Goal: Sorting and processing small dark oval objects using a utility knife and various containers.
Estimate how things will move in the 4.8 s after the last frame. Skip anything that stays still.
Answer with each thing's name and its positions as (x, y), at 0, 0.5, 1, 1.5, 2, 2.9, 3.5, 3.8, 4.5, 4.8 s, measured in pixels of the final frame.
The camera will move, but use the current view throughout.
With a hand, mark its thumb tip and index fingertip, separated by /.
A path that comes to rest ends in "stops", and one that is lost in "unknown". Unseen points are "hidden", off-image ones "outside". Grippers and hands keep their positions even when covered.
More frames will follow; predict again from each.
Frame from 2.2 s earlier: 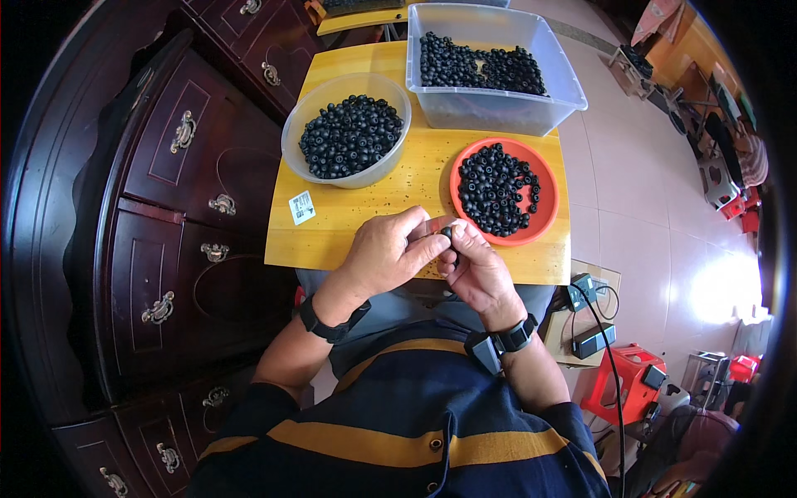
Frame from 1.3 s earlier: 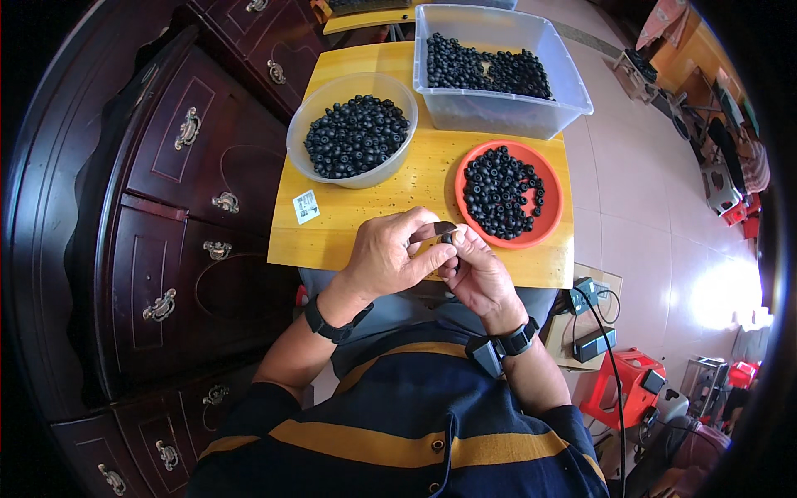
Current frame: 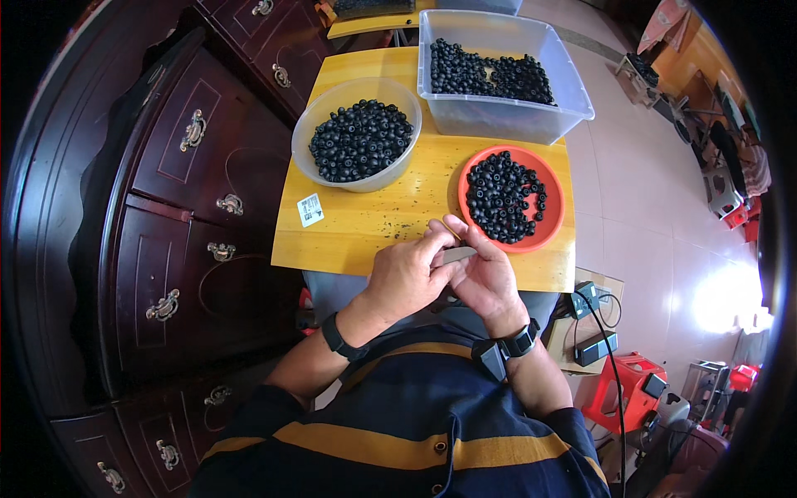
small utility knife: (448, 256) (451, 252) (444, 244) (425, 232) (432, 233) (436, 234) (454, 239) (454, 235) (453, 233) (462, 245)
small dark oval bead: hidden hidden hidden (454, 248) (459, 245) (468, 238) (465, 244) stops
left hand: (457, 262)/(451, 244) (454, 259)/(447, 246) (450, 249)/(439, 239) (450, 242)/(450, 242) (452, 244)/(450, 244) (456, 242)/(440, 241) (473, 255)/(445, 241) (472, 252)/(446, 237) (470, 248)/(449, 240) (470, 248)/(468, 228)
right hand: (474, 226)/(447, 218) (470, 227)/(442, 220) (465, 237)/(451, 235) (467, 239)/(460, 242) (468, 239)/(459, 241) (481, 230)/(471, 232) (477, 236)/(471, 233) (474, 234)/(472, 232) (480, 232)/(478, 230) (478, 231)/(469, 224)

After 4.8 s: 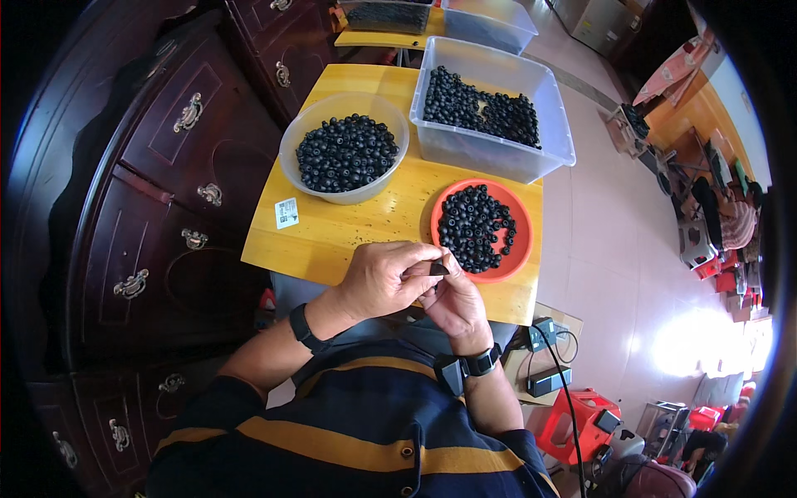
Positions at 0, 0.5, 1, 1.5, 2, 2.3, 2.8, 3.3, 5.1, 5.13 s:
small utility knife: (430, 269) (426, 269) (352, 199) (431, 291) (423, 292) (412, 265) (408, 268) (382, 272) (423, 297) (425, 296)
left hand: (437, 272)/(438, 254) (439, 281)/(429, 270) (358, 206)/(350, 184) (427, 296)/(429, 280) (420, 292)/(428, 278) (421, 275)/(425, 256) (423, 277)/(432, 256) (418, 271)/(409, 263) (430, 277)/(435, 268) (430, 276)/(436, 266)
right hand: (447, 258)/(439, 250) (445, 266)/(436, 260) (452, 250)/(426, 248) (452, 252)/(425, 251) (449, 248)/(426, 250) (440, 256)/(424, 253) (432, 260)/(423, 262) (441, 261)/(430, 254) (445, 260)/(438, 261) (445, 260)/(438, 263)

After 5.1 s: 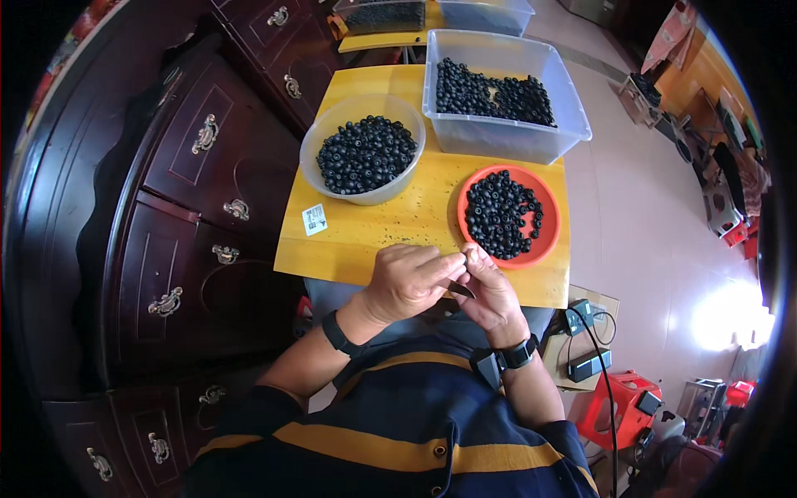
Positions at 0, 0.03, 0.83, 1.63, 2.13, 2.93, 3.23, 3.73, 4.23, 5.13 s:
small utility knife: (455, 288) (456, 287) (449, 266) (440, 263) (425, 247) (448, 258) (450, 262) (451, 269) (454, 272) (366, 167)
left hand: (460, 267)/(463, 258) (460, 266)/(465, 255) (449, 272)/(454, 251) (454, 268)/(461, 249) (440, 256)/(440, 244) (466, 274)/(433, 262) (465, 275)/(433, 265) (458, 268)/(457, 251) (448, 268)/(457, 250) (376, 177)/(367, 162)
right hand: (473, 249)/(466, 250) (473, 249)/(467, 252) (488, 234)/(451, 232) (466, 251)/(448, 249) (476, 248)/(463, 248) (467, 255)/(465, 254) (471, 254)/(465, 255) (470, 246)/(463, 249) (469, 244)/(462, 254) (457, 262)/(446, 261)

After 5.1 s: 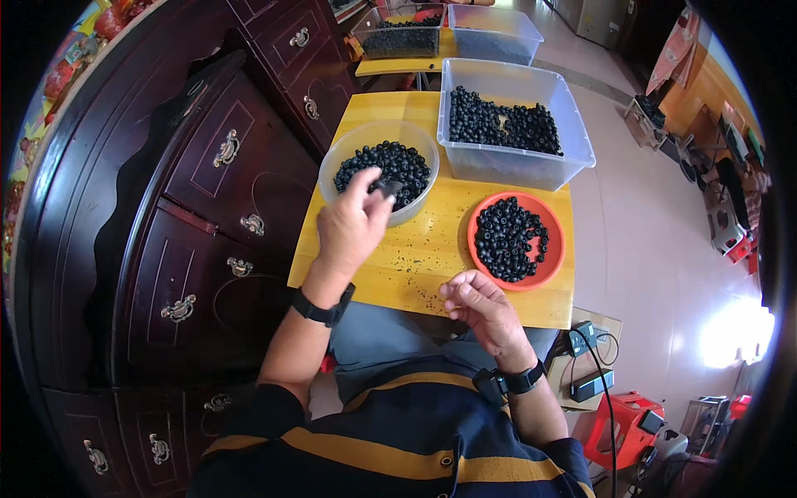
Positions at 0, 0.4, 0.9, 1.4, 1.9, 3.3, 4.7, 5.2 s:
small utility knife: (384, 190) (432, 277) (479, 279) (481, 274) (482, 274) (480, 277) (483, 279) (482, 284)
left hand: (393, 201)/(384, 186) (435, 283)/(430, 270) (486, 286)/(481, 260) (490, 280)/(478, 260) (489, 283)/(479, 262) (490, 283)/(479, 265) (493, 287)/(478, 271) (490, 291)/(475, 278)
right hand: (467, 283)/(456, 281) (496, 256)/(503, 241) (518, 234)/(529, 215) (515, 249)/(530, 236) (512, 252)/(528, 239) (514, 255)/(526, 252) (522, 231)/(524, 237) (516, 231)/(522, 232)

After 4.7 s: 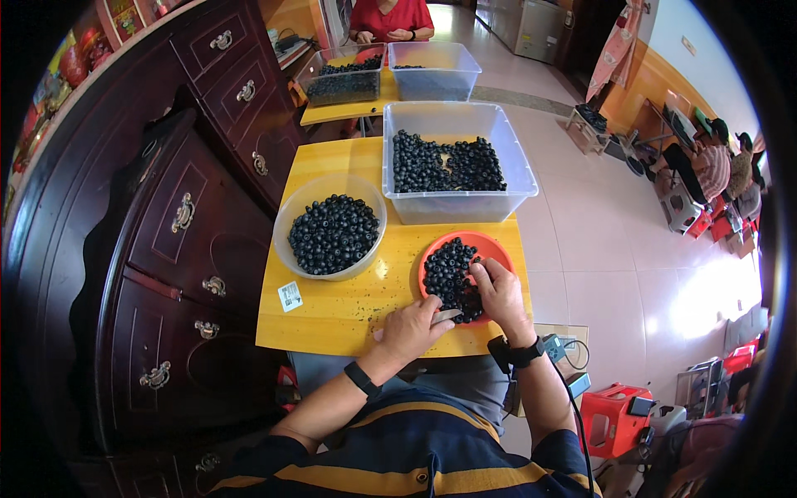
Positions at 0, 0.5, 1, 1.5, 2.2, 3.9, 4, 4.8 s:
small utility knife: (442, 316) (442, 320) (435, 316) (444, 316) (420, 316) (422, 319) (422, 319) hidden
handful of dark oval beads: hidden hidden (496, 285) (462, 303) (450, 334) (443, 345) (443, 345) (439, 350)
left hand: (453, 322)/(436, 309) (451, 326)/(434, 316) (439, 321)/(432, 317) (451, 322)/(447, 308) (437, 316)/(443, 303) (437, 329)/(412, 324) (437, 328)/(412, 325) (424, 329)/(430, 314)
right hand: (473, 265)/(476, 271) (468, 266)/(474, 265) (507, 253)/(491, 254) (478, 273)/(451, 264) (447, 303)/(433, 305) (439, 308)/(431, 313) (439, 308)/(431, 313) (434, 314)/(425, 320)

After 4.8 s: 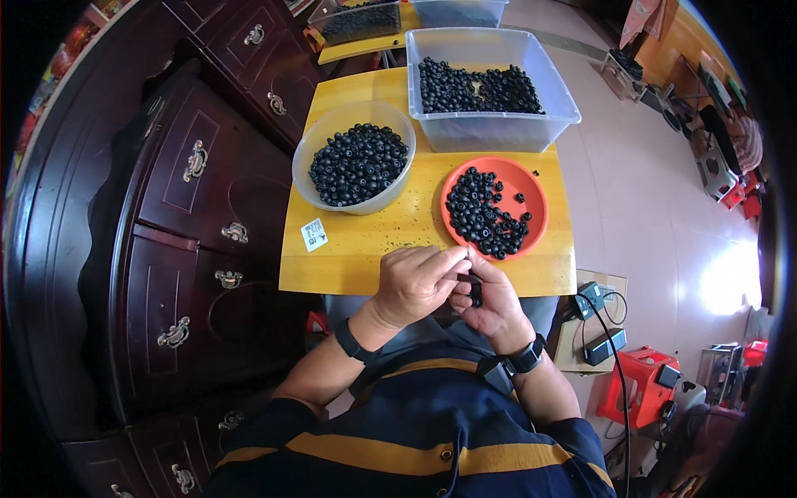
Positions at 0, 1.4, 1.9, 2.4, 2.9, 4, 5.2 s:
small utility knife: hidden (462, 294) (441, 268) (440, 267) (439, 266) (441, 263) (421, 267)
left hand: (459, 265)/(466, 247) (459, 297)/(462, 282) (442, 271)/(438, 261) (449, 276)/(447, 269) (463, 285)/(431, 274) (444, 268)/(437, 257) (449, 263)/(448, 254)

